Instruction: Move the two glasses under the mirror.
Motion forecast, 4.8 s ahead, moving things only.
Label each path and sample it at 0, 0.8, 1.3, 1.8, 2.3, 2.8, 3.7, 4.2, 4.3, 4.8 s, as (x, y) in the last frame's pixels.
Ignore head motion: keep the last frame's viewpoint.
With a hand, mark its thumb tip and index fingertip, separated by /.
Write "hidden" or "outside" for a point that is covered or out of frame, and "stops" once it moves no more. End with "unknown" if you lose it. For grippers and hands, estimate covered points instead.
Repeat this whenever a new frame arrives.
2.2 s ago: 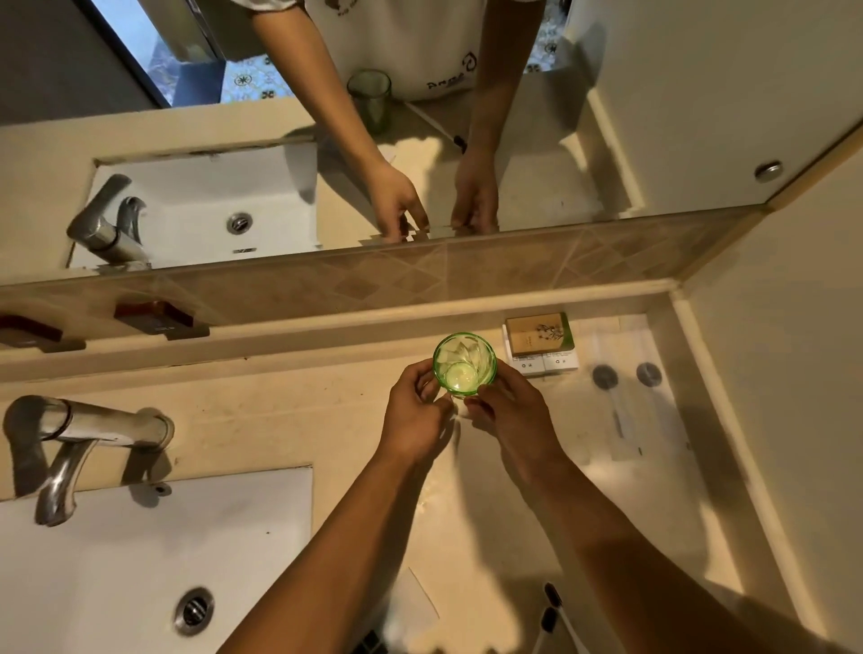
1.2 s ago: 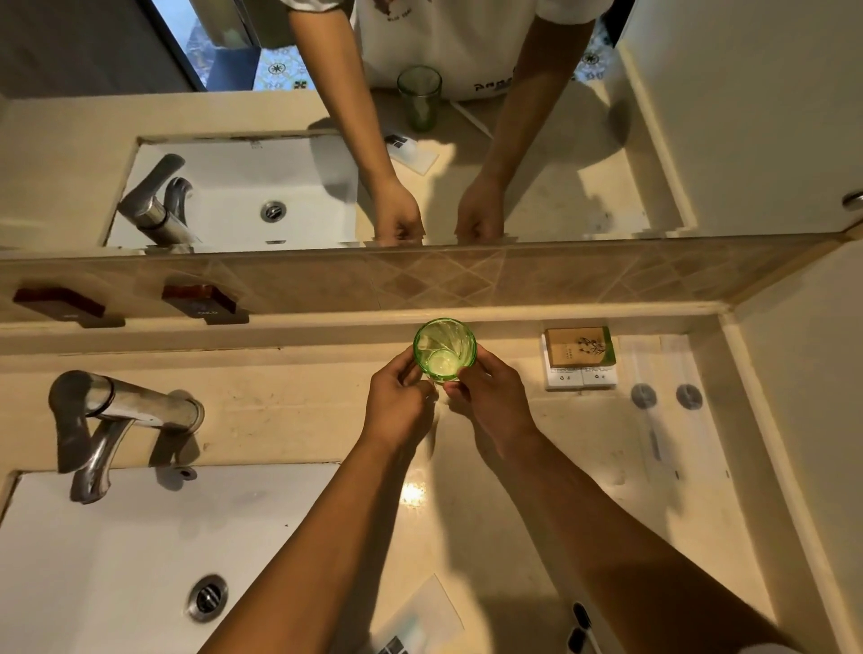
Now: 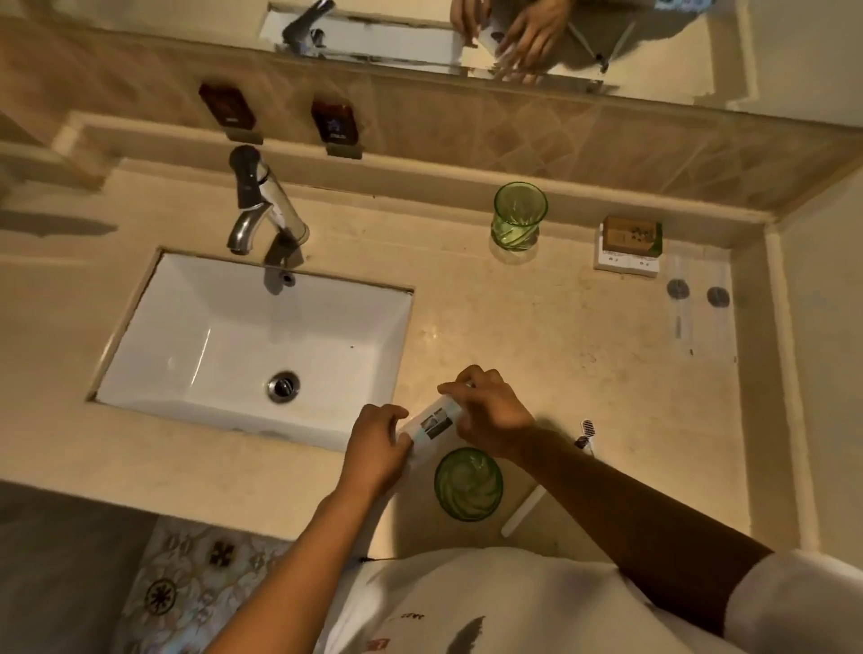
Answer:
translucent toiletry packet with black label: (433, 425) (502, 370) (522, 368) (537, 337) (556, 308) (558, 287) (569, 254) stops
left hand: (407, 435)/(406, 413) (443, 379)/(441, 363) (507, 351)/(514, 341) (531, 321)/(542, 308) (543, 316)/(548, 288) (543, 323)/(547, 292) (564, 298)/(561, 258) (497, 338)/(504, 338) (463, 361)/(476, 361) (438, 490)/(446, 466)
right hand: (459, 421)/(444, 383) (507, 382)/(526, 386) (539, 354)/(545, 358) (553, 324)/(553, 325) (571, 308)/(579, 298) (569, 305)/(569, 284) (568, 291)/(578, 257) (555, 362)/(542, 352) (542, 392)/(527, 382) (479, 499)/(475, 457)

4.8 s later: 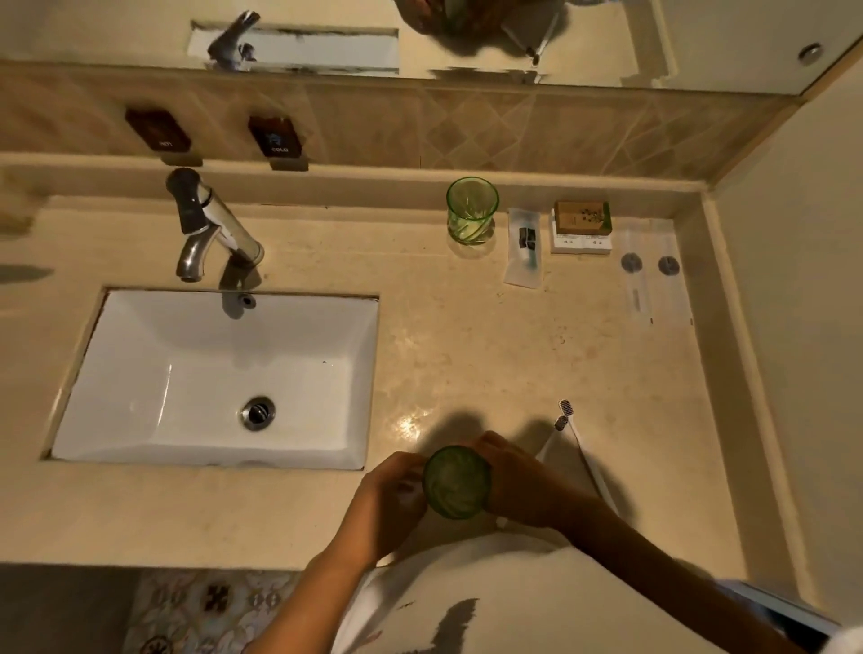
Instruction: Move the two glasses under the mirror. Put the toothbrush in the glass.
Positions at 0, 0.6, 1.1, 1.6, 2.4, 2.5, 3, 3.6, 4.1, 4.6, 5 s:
green drinking glass: (456, 481) (451, 408) (420, 292) (408, 227) (406, 209) stops
white toothbrush with black bristles: (587, 458) (587, 458) hidden hidden hidden hidden hidden hidden (585, 444) (581, 403) (528, 252)
left hand: (428, 493)/(433, 467) (415, 434)/(416, 411) (390, 305)/(389, 290) (381, 237)/(383, 220) (386, 235)/(380, 209) (387, 235)/(381, 209) (394, 244)/(381, 217) (416, 324)/(408, 293) (437, 336)/(419, 310) (436, 319)/(415, 301) (438, 301)/(415, 274)
right hand: (470, 494)/(460, 453) (459, 447)/(461, 415) (425, 320)/(434, 286) (414, 253)/(423, 227) (409, 239)/(416, 210) (409, 239)/(418, 207) (408, 248)/(419, 214) (492, 338)/(486, 328) (585, 450)/(590, 437) (580, 409)/(590, 419) (533, 252)/(531, 254)

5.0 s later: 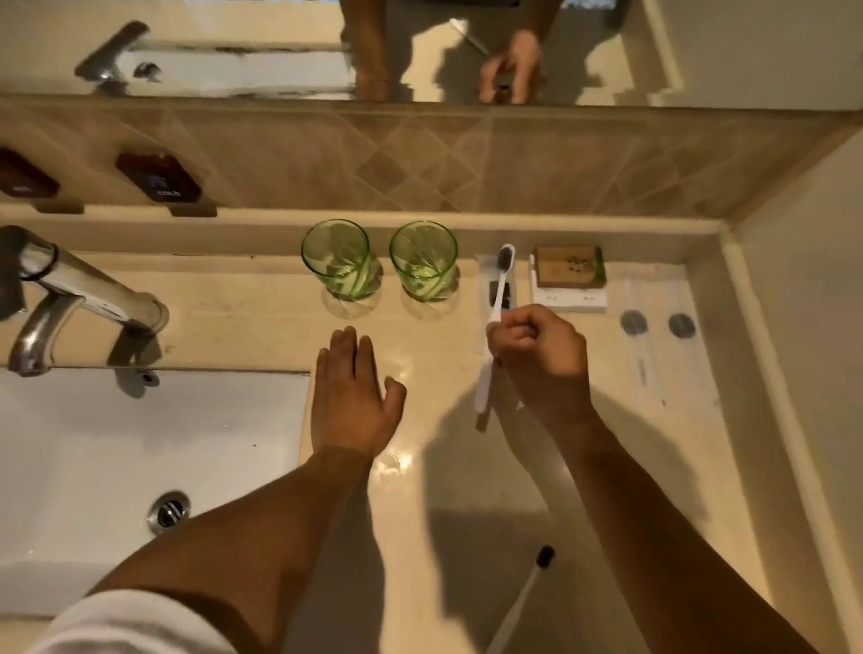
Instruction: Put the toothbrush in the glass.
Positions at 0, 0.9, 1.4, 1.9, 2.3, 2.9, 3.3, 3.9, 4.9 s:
white toothbrush with black bristles: (494, 330) (451, 219) (456, 227) (456, 230) (461, 223) stops
white toothbrush with black bristles: (515, 610) (515, 610) (515, 610) (515, 610) (515, 610) (515, 610) (499, 580) (408, 267) (379, 220)
right hand: (501, 328)/(499, 331) (452, 219)/(458, 232) (455, 230)/(460, 242) (451, 231)/(459, 240) (502, 319)/(498, 323) (524, 587)/(570, 640) (489, 539)/(506, 567) (408, 241)/(406, 260) (378, 203)/(376, 224)

